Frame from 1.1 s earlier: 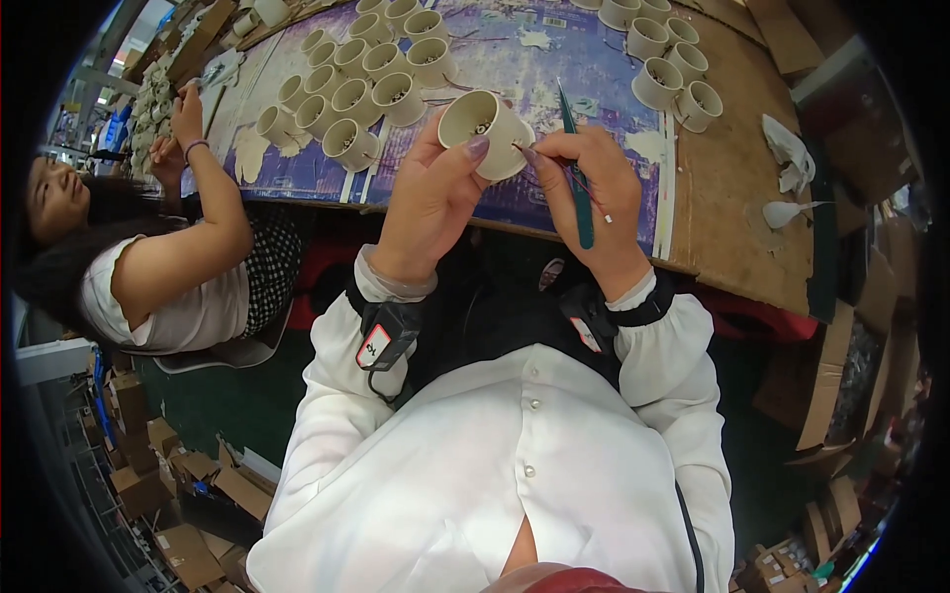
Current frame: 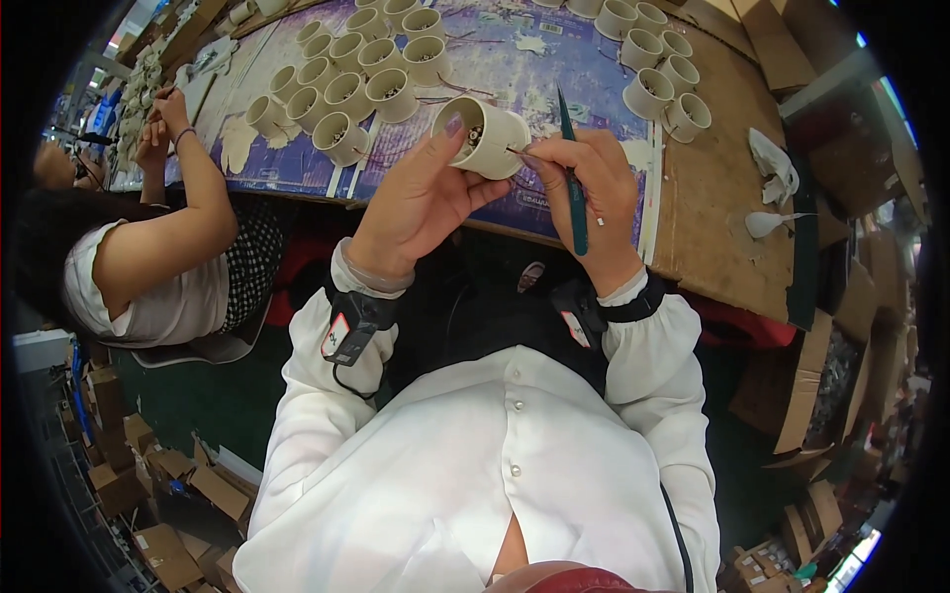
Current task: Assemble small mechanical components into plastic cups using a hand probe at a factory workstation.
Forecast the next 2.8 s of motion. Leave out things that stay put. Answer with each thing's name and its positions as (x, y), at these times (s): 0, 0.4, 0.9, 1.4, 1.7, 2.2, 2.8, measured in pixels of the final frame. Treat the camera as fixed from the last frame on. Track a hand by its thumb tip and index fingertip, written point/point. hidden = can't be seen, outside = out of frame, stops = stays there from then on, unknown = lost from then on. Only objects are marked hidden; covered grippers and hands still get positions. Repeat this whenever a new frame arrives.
cream plastic cup housing with wires: (481, 138) (468, 138) (487, 130) (465, 124) (447, 123) (480, 140) (476, 144)
teal tweezers: (573, 175) (565, 170) (567, 192) (648, 191) (636, 167) (680, 123) (597, 141)
left hand: (438, 114)/(491, 111) (484, 148)/(479, 93) (517, 151)/(523, 118) (504, 149)/(485, 104) (486, 148)/(450, 91) (500, 165)/(474, 104) (505, 172)/(474, 109)
right hand: (536, 152)/(543, 146) (526, 150)/(530, 143) (541, 169)/(539, 162) (620, 177)/(610, 161) (612, 163)/(606, 160) (622, 123)/(629, 105) (534, 146)/(534, 131)

